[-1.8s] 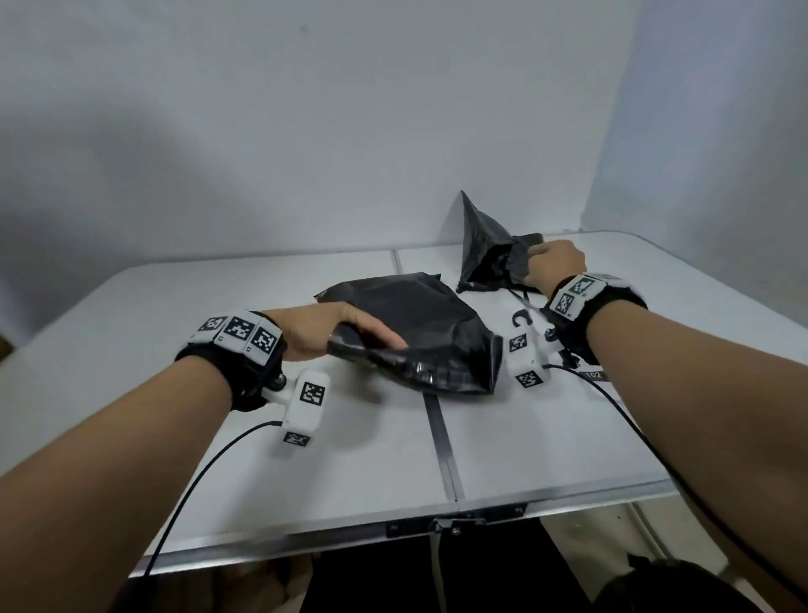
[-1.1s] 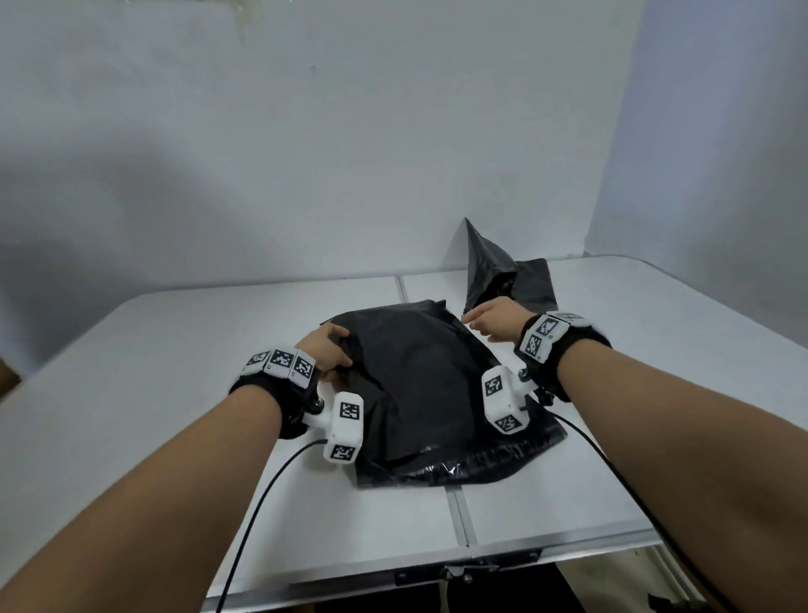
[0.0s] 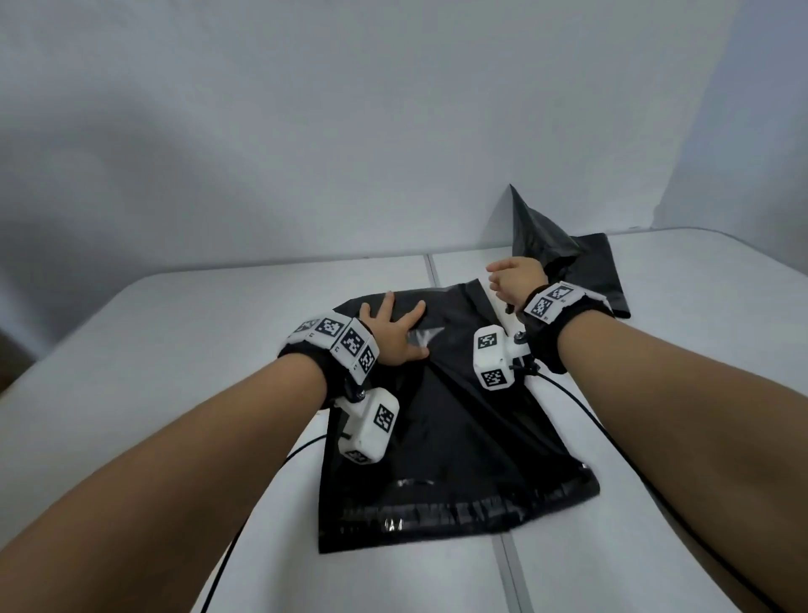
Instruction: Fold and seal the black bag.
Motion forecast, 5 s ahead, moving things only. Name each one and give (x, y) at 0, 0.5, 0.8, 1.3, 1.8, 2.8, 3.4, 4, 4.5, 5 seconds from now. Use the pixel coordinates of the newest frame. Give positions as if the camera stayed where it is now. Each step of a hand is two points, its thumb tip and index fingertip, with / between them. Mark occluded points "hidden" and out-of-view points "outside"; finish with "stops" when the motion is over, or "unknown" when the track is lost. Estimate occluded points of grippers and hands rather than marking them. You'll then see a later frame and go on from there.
flat black mailer bag: (442, 411) (443, 377) (437, 358) (442, 372) (435, 365) (434, 367) (435, 368) (436, 366) (439, 368) (442, 369)
left hand: (430, 353)/(422, 303) (432, 335)/(431, 309) (442, 397)/(447, 358) (457, 418)/(457, 373) (565, 420)/(561, 409) (576, 431)/(574, 422) (574, 419)/(577, 425) (574, 428)/(573, 425) (577, 433)/(573, 429) (586, 442)/(580, 439)
right hand: (497, 282)/(485, 279) (518, 311)/(511, 311) (521, 358)/(529, 354) (539, 408)/(557, 407) (569, 410)/(557, 406) (575, 407)/(558, 412) (571, 413)/(565, 417) (570, 412)/(556, 410) (574, 420)/(568, 415) (573, 421)/(573, 414)

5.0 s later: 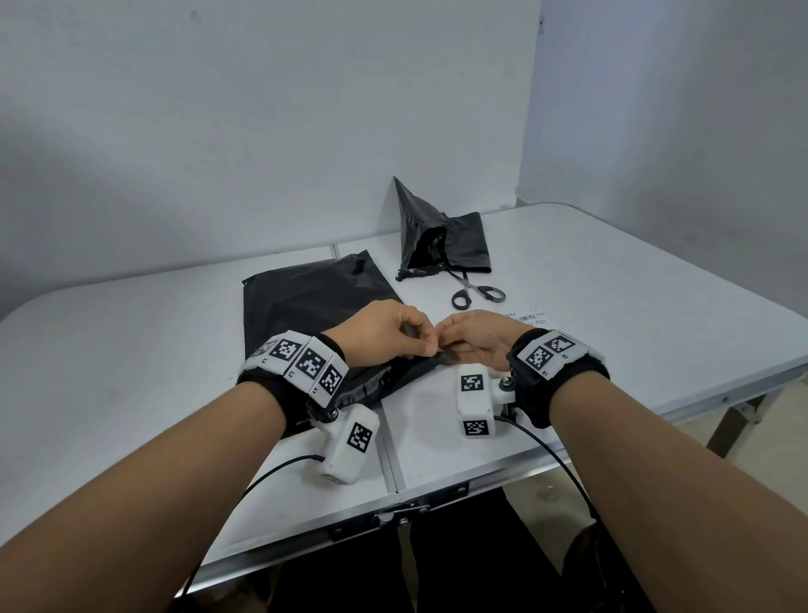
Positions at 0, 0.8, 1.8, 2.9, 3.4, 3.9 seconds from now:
flat black mailer bag: (324, 316) (339, 304) (311, 333) (312, 325) (340, 340) (340, 340)
clear adhesive backing strip: (423, 354) (265, 233) (336, 296) (306, 301) (366, 292) hidden
left hand: (435, 351)/(432, 350) (253, 208)/(253, 207) (295, 301)/(316, 281) (282, 375)/(332, 337) (301, 312)/(330, 303) (344, 245)/(368, 241)
right hand: (435, 344)/(432, 337) (439, 333)/(435, 331) (318, 320)/(321, 346) (325, 245)/(319, 256) (382, 234)/(375, 219) (453, 180)/(440, 175)

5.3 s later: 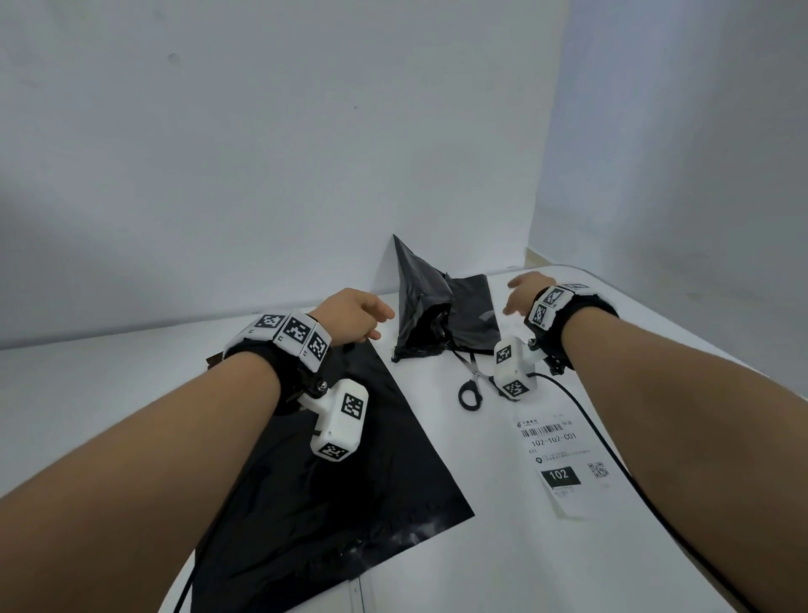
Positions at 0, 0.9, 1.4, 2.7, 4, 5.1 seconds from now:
flat black mailer bag: (328, 480) (328, 480) (300, 479) (302, 414) (298, 404) (295, 407)
left hand: (364, 323)/(390, 319) (249, 499)/(271, 489) outside/(252, 574) (208, 399)/(226, 425) (208, 403)/(215, 413) (227, 455)/(244, 418)
right hand: (498, 310)/(512, 300) (432, 426)/(441, 428) (419, 457)/(457, 456) (403, 372)/(421, 393) (405, 360)/(407, 349) (404, 381)/(387, 365)

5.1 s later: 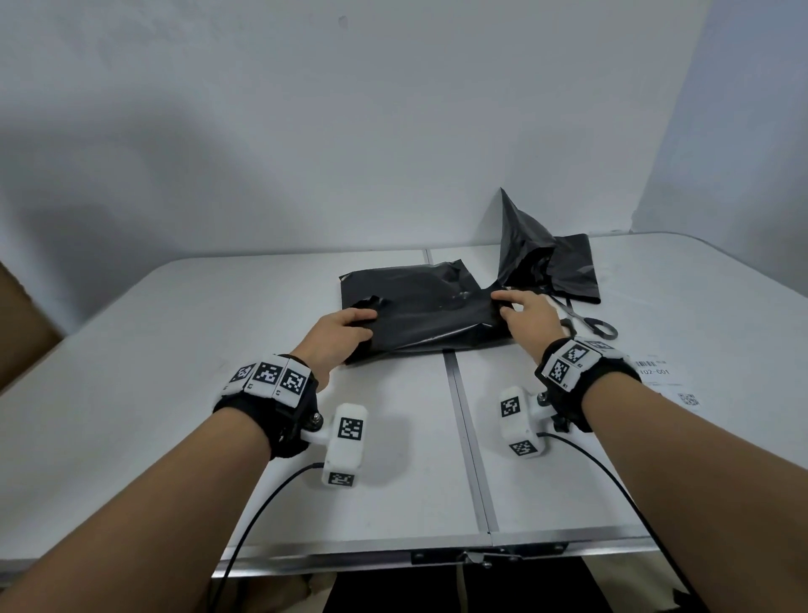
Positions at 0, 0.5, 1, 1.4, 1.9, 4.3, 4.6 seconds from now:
left hand: (369, 335)/(380, 312) (376, 357)/(376, 316) (374, 365)/(372, 326) (376, 369)/(374, 332) (375, 369)/(375, 334) (418, 333)/(426, 298) (418, 338)/(427, 301)
right hand: (507, 307)/(492, 293) (511, 327)/(495, 310) (510, 331)/(493, 316) (504, 335)/(489, 322) (477, 320)/(463, 313) (462, 285)/(468, 288) (494, 285)/(473, 287)

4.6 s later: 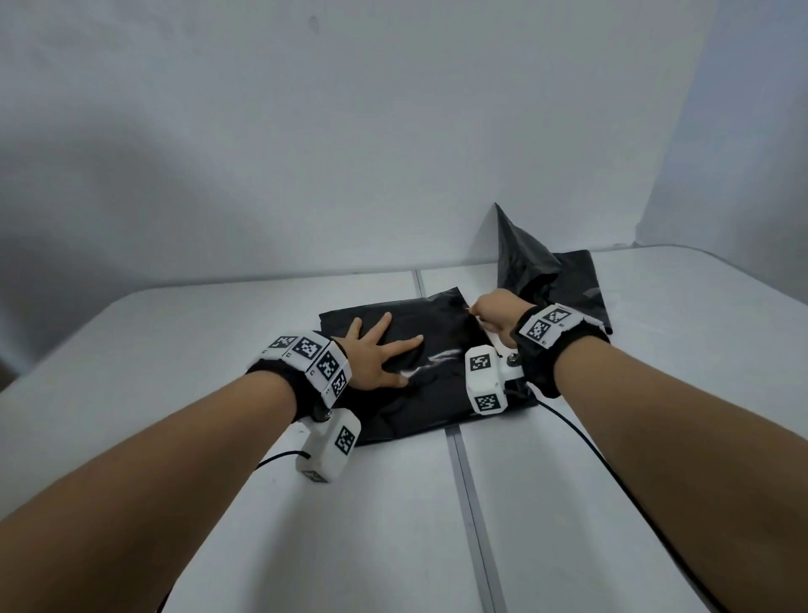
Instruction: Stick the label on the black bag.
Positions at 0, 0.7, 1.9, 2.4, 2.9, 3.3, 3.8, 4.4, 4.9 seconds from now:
flat black mailer bag: (410, 363) (428, 370) stops
white shipping label: (713, 455) (713, 455) (708, 452) (695, 443) (695, 443) (695, 443) (692, 441) (695, 429) (769, 320)
left hand: (410, 383)/(419, 337) (566, 341)/(576, 340) (691, 486)/(683, 447) (678, 413)/(671, 408) (644, 421)/(618, 394) (643, 413)/(638, 406) (654, 419)/(645, 411) (667, 373)/(659, 384) (588, 363)/(595, 374)
right hand: (494, 318)/(469, 319) (693, 353)/(678, 352) (743, 401)/(727, 403) (761, 402)/(744, 409) (747, 402)/(728, 404) (730, 402)/(714, 398) (708, 408)/(684, 385) (697, 401)/(703, 388) (807, 308)/(806, 291)

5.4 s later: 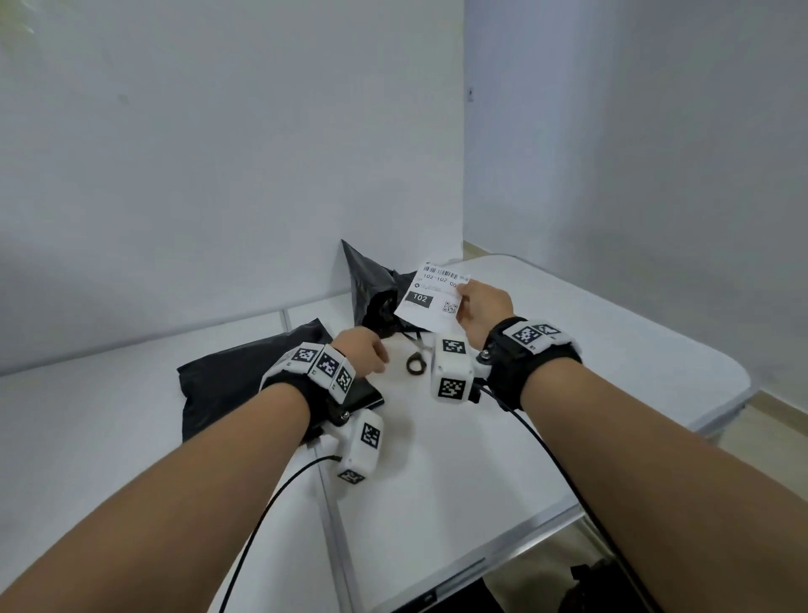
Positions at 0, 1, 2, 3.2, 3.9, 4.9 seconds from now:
flat black mailer bag: (259, 377) (274, 395) (245, 400) stops
white shipping label: (432, 297) (293, 321) (237, 360) (213, 392) (215, 398) (225, 398)
left hand: (385, 362)/(384, 359) (228, 392)/(221, 367) (165, 365)/(170, 374) (197, 406)/(181, 413) (197, 411)/(179, 415) (207, 396)/(211, 378)
right hand: (459, 291)/(456, 288) (320, 319)/(313, 313) (266, 352)/(256, 342) (238, 381)/(232, 371) (241, 374)/(229, 375) (245, 391)/(241, 386)

